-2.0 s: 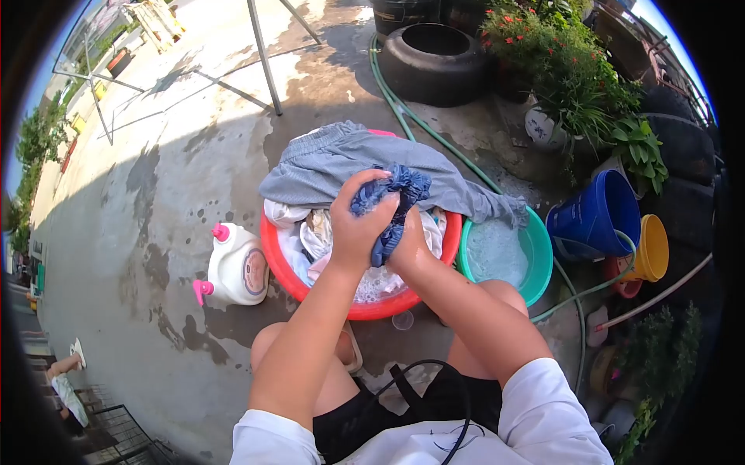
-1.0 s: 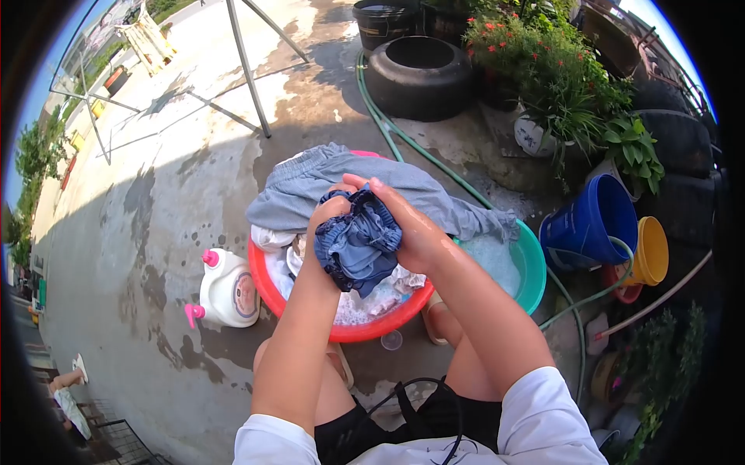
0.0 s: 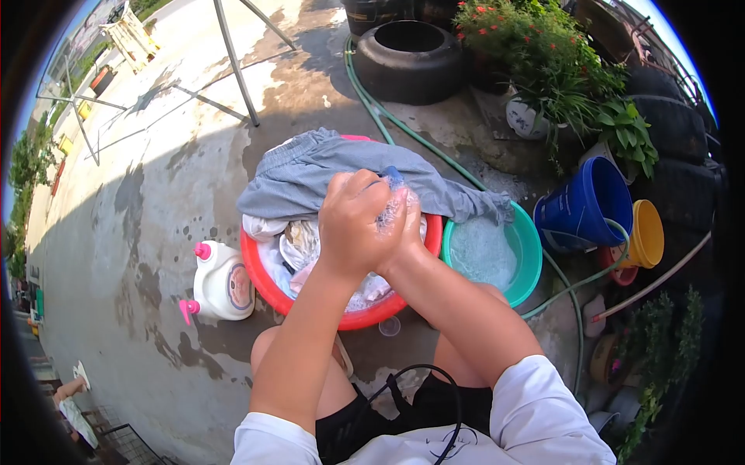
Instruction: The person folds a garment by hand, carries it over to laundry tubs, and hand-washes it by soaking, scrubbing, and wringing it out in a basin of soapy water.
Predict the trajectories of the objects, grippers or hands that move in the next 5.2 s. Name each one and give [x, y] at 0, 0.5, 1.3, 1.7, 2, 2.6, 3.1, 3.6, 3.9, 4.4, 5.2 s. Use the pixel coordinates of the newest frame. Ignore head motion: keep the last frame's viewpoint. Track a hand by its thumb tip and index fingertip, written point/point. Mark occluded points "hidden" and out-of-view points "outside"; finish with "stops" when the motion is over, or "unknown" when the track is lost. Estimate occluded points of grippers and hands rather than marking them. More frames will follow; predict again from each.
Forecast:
blue printed boxer shorts: [390, 186] [313, 216] [372, 197] [443, 212] [515, 212] [588, 229] [503, 238] [494, 237] [476, 255] [469, 263] [482, 253]
left hand: [399, 206]/[386, 188] [276, 171]/[289, 177] [367, 211]/[355, 190] [355, 195]/[354, 175] [450, 146]/[442, 132] [546, 209]/[554, 194] [466, 285]/[462, 279] [471, 281]/[465, 274] stops
right hand: [395, 180]/[365, 178] [352, 196]/[356, 184] [377, 179]/[370, 160] [540, 183]/[534, 167] [620, 188]/[617, 173] [621, 265]/[622, 255] [506, 280]/[512, 275] [468, 264]/[480, 242] [470, 279]/[472, 273] [475, 263]/[482, 256] [480, 253]/[485, 251]

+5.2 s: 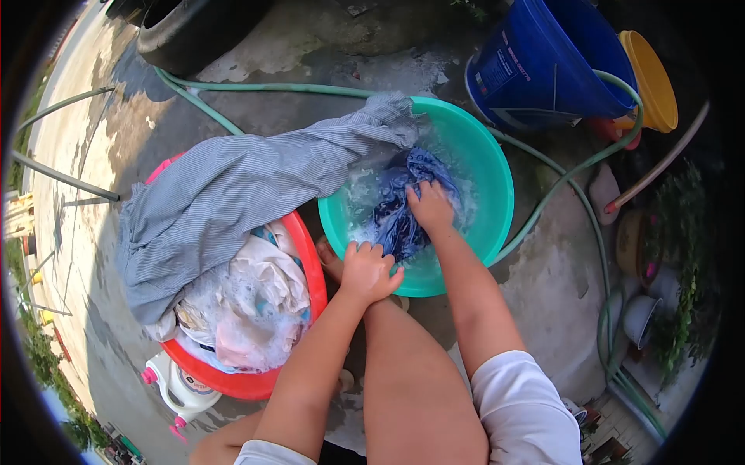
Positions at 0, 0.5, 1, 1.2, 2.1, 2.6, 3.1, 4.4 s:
blue printed boxer shorts: [407, 198] [426, 199] [427, 195] [426, 195] [426, 199] [429, 202] [411, 201] [415, 248]
left hand: [399, 270]/[385, 265] [401, 271]/[388, 263] [403, 273]/[387, 266] [403, 274]/[388, 266] [405, 274]/[388, 264] [405, 275]/[388, 263] [405, 275]/[392, 257] [439, 224]/[432, 211]
right hand: [404, 201]/[413, 189] [390, 227]/[391, 218] [396, 223]/[402, 219] [392, 228]/[395, 215] [416, 227]/[424, 215] [407, 222]/[415, 216] [387, 232]/[389, 235] [474, 190]/[429, 184]

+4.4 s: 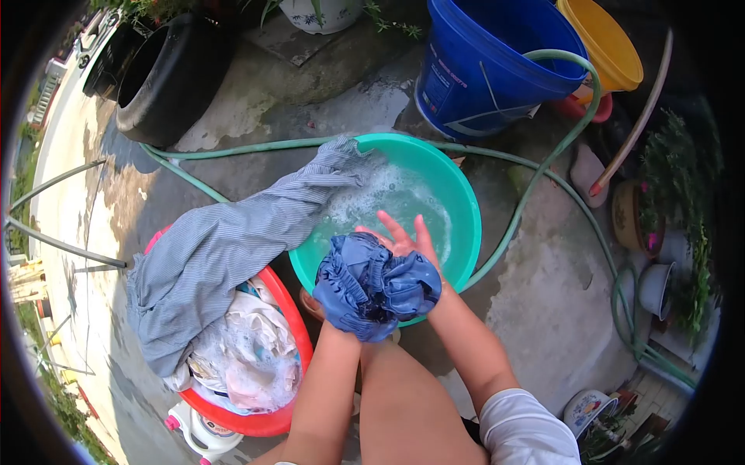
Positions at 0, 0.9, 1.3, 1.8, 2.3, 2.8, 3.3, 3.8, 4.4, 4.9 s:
blue printed boxer shorts: [372, 285] [422, 254] [412, 250] [427, 262] [434, 260] [408, 233] [392, 242] [409, 267] [392, 240] [360, 255]
left hand: [392, 257]/[384, 246] [435, 286]/[429, 255] [413, 253]/[374, 213] [413, 254]/[402, 208] [420, 255]/[411, 240] [420, 228]/[409, 201] [354, 213]/[342, 188] [428, 300]/[427, 263] [379, 233]/[373, 214] [308, 253]/[310, 219]
right hand: [419, 218]/[378, 221] [424, 222]/[403, 226] [418, 242]/[415, 219] [449, 231]/[401, 214] [420, 220]/[415, 233] [389, 218]/[392, 215] [446, 218]/[394, 207] [401, 214]/[385, 226] [420, 216]/[391, 218] [418, 225]/[385, 217]

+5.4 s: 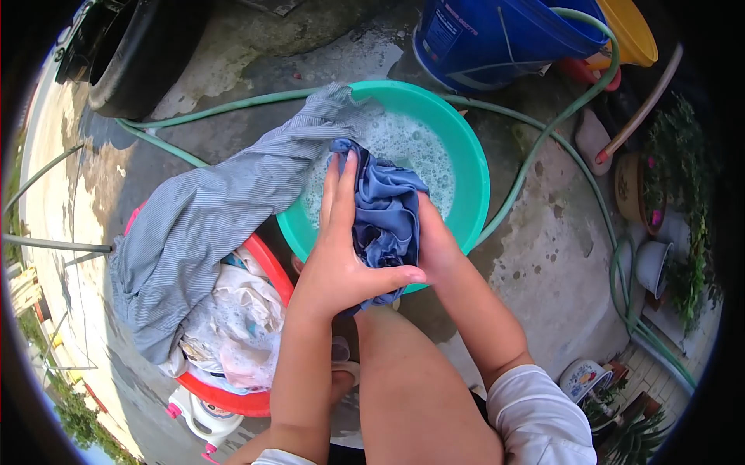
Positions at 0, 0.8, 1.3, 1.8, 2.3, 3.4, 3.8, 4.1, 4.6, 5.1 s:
blue printed boxer shorts: [382, 217] [359, 177] [435, 206] [469, 225] [448, 222] [372, 270] [477, 190] [392, 270] [483, 183] [458, 227]
left hand: [415, 273]/[348, 153] [330, 121]/[307, 144] [486, 234]/[473, 155] [477, 202]/[472, 191] [457, 197]/[452, 186] [415, 323]/[408, 283] [497, 242]/[489, 227] [432, 332]/[437, 314] [524, 294]/[523, 274] [502, 297]/[492, 285]
right hand: [413, 179]/[369, 174] [433, 174]/[369, 156] [462, 153]/[404, 156] [469, 179]/[441, 176] [449, 177]/[427, 176] [382, 178]/[328, 168] [431, 173]/[358, 166] [433, 229]/[357, 255] [498, 145]/[464, 165] [426, 210]/[414, 211]

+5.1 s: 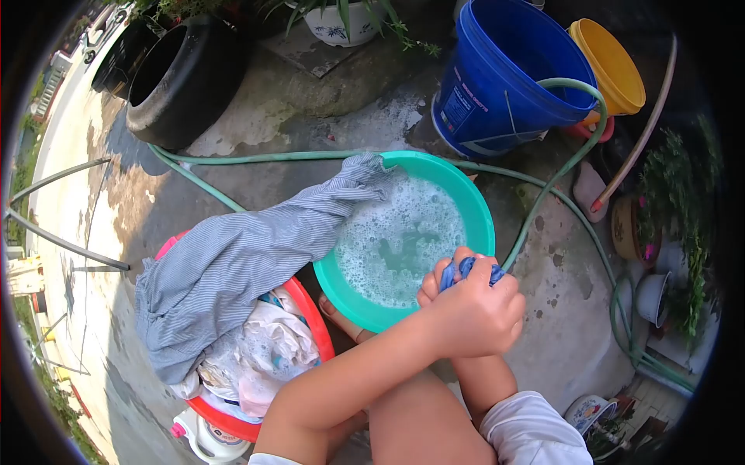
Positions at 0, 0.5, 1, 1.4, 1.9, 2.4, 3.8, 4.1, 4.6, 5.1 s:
blue printed boxer shorts: [469, 273] [417, 267] [524, 257] [380, 328] hidden outside hidden hidden outside hidden
left hand: [502, 322]/[494, 313] [400, 329]/[401, 309] [216, 432]/[202, 421] unknown
right hand: [446, 262]/[436, 262] [439, 256]/[420, 244] [503, 195]/[496, 212] [380, 304]/[421, 189] unknown

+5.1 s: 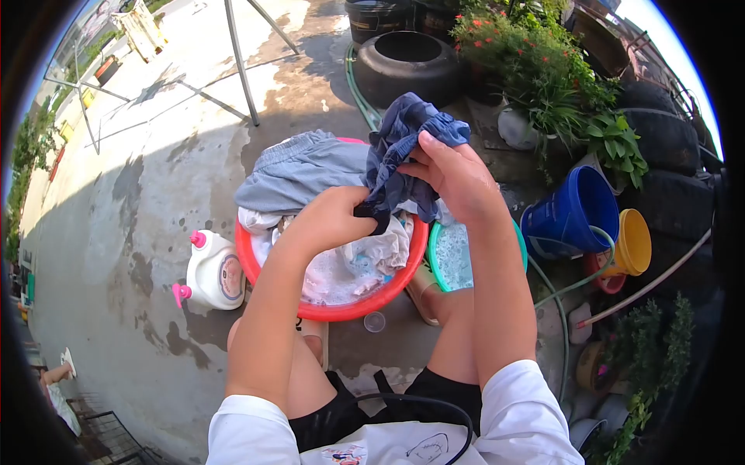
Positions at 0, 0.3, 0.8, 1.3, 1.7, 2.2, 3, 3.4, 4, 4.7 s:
blue printed boxer shorts: [405, 157] [336, 222] [347, 235] [414, 201] [438, 214] [418, 205] [433, 194] [410, 217] [363, 220] [414, 204]
left hand: [369, 221]/[366, 209] [286, 174]/[309, 174] [247, 157]/[305, 159] [340, 199]/[366, 150] [359, 241]/[393, 214] [299, 140]/[374, 148] [373, 169]/[376, 147] [430, 213]/[433, 198] [365, 158]/[372, 165] [396, 187]/[404, 164]
right hand: [438, 125]/[413, 121] [463, 145]/[456, 168] [419, 182]/[388, 203] [483, 150]/[447, 143] [511, 140]/[500, 135] [507, 137]/[495, 130] [487, 124]/[466, 111] [392, 141]/[391, 144] [364, 246]/[360, 233] [408, 174]/[408, 193]

